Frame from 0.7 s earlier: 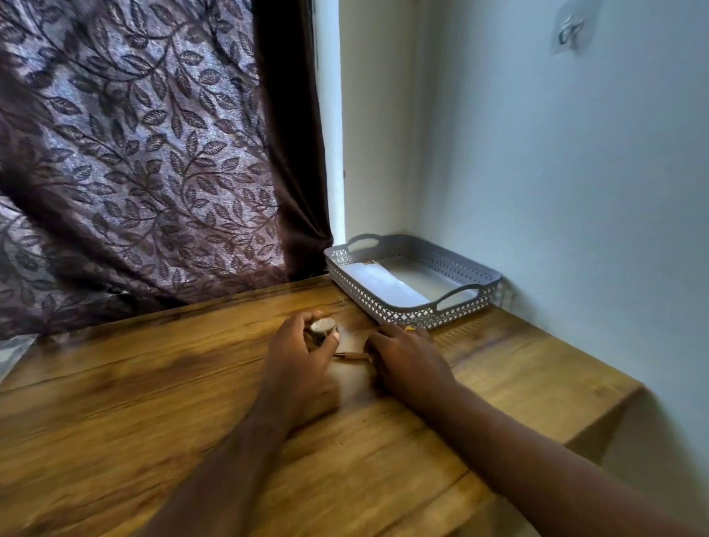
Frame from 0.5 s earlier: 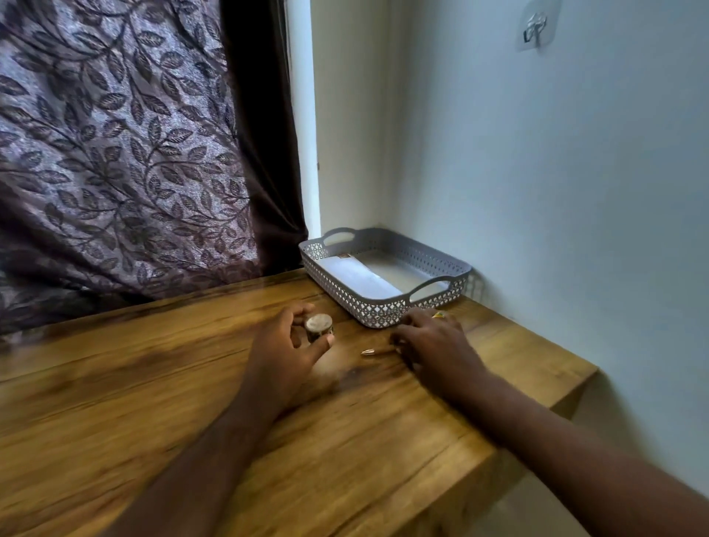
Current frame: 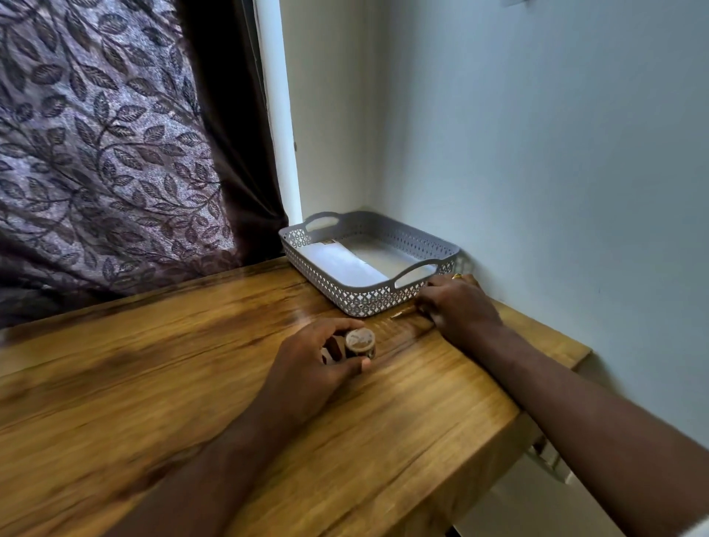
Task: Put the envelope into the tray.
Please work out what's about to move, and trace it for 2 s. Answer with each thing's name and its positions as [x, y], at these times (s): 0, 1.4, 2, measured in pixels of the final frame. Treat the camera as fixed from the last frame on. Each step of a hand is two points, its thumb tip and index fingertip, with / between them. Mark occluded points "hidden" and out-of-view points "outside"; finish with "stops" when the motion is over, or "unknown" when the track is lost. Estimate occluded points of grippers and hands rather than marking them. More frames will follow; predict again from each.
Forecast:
wristwatch with round dial: [360, 340] [365, 342] [428, 299]
left hand: [372, 364]/[363, 324] [362, 368]/[360, 310] [363, 353]/[363, 309]
right hand: [421, 306]/[415, 305] [371, 363]/[363, 317] [421, 311]/[431, 293]

